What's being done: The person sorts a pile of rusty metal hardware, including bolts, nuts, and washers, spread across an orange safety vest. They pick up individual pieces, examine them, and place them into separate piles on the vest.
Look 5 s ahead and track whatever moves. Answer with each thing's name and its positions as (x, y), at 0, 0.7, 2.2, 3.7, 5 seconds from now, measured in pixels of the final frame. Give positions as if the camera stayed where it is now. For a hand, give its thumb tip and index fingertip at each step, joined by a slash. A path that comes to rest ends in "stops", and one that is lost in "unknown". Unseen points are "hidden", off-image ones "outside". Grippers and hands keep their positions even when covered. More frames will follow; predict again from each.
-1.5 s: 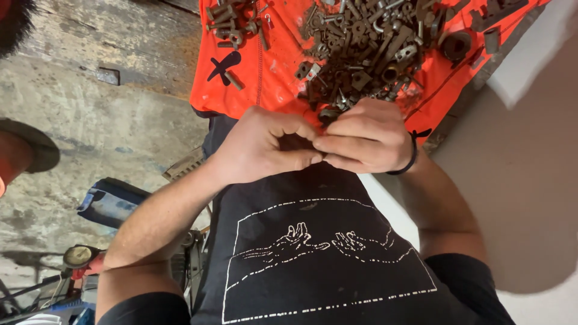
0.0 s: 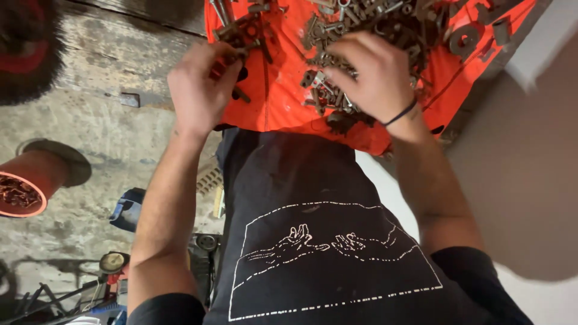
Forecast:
left hand: (236, 64)/(231, 51) (233, 56)/(230, 42) (273, 159)/(272, 162) (165, 112)/(165, 108) (304, 125)/(304, 115)
right hand: (326, 69)/(333, 49) outside (330, 117)/(323, 104) outside (326, 117)/(322, 98)

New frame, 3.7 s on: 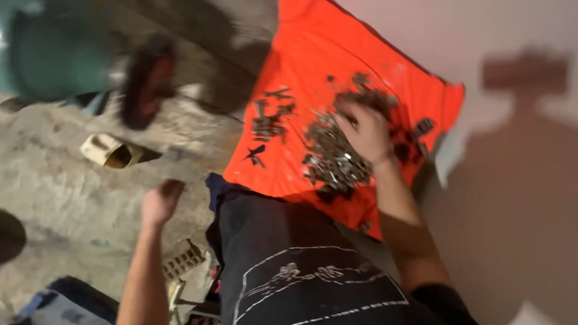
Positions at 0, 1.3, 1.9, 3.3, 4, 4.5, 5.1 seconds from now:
threaded brass pipe fitting: hidden (390, 167) (390, 167) (390, 167) (393, 167) (380, 198) (366, 200)
short bolt with washers: hidden (344, 184) (337, 196) (422, 166) hidden hidden hidden
left hand: (182, 186)/(180, 183) (334, 190)/(336, 183) (329, 200)/(330, 188) (302, 189)/(302, 174) (308, 194)/(310, 180) (350, 213)/(360, 183) (351, 222)/(350, 191)
right hand: (340, 116)/(341, 105) (348, 186)/(343, 175) (337, 199)/(348, 188) (415, 160)/(421, 153) (372, 178)/(380, 164) (354, 214)/(355, 191) (355, 210)/(339, 199)

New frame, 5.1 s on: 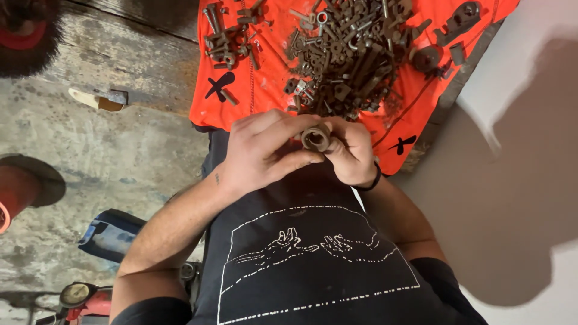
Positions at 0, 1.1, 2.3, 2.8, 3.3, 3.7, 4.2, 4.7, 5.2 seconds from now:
threaded brass pipe fitting: (315, 138) (301, 116) (317, 137) (316, 133) (315, 132) (314, 138) (308, 136) (304, 142) (301, 137)
left hand: (318, 162)/(314, 122) (297, 126)/(302, 128) (309, 159)/(310, 133) (309, 153)/(307, 131) (311, 157)/(301, 138) (308, 158)/(306, 130) (303, 153)/(305, 124) (302, 159)/(303, 132) (298, 156)/(296, 127)
right hand: (329, 145)/(315, 131) (326, 152)/(341, 149) (389, 144)/(345, 80) (410, 132)/(350, 76) (368, 133)/(339, 88) (321, 161)/(321, 126) (311, 154)/(327, 127) (309, 157)/(321, 126) (303, 158)/(318, 124)

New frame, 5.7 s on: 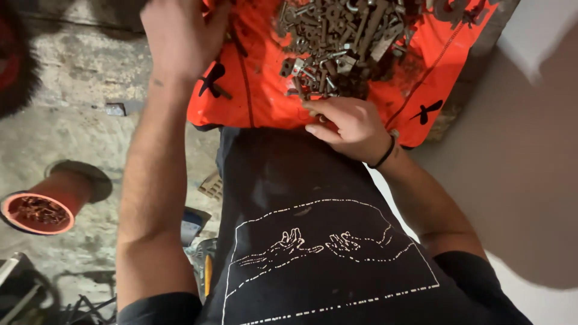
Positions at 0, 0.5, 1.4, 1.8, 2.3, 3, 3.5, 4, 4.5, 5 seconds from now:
flat gray notched metal piece: hidden hidden (358, 126) (378, 75) (449, 20) stops
long thick rusty bolt: hidden hidden hidden hidden (290, 73) (286, 74) (241, 72) (201, 17) (211, 19) (211, 19)
right hand: (309, 127)/(306, 103) (345, 89)/(359, 59) (348, 136)/(359, 131) (373, 84)/(372, 77) (436, 35)/(442, 23) (360, 62)/(378, 45) (356, 89)/(369, 50) (341, 70)/(348, 35) (336, 50)/(346, 23) (314, 122)/(319, 95)

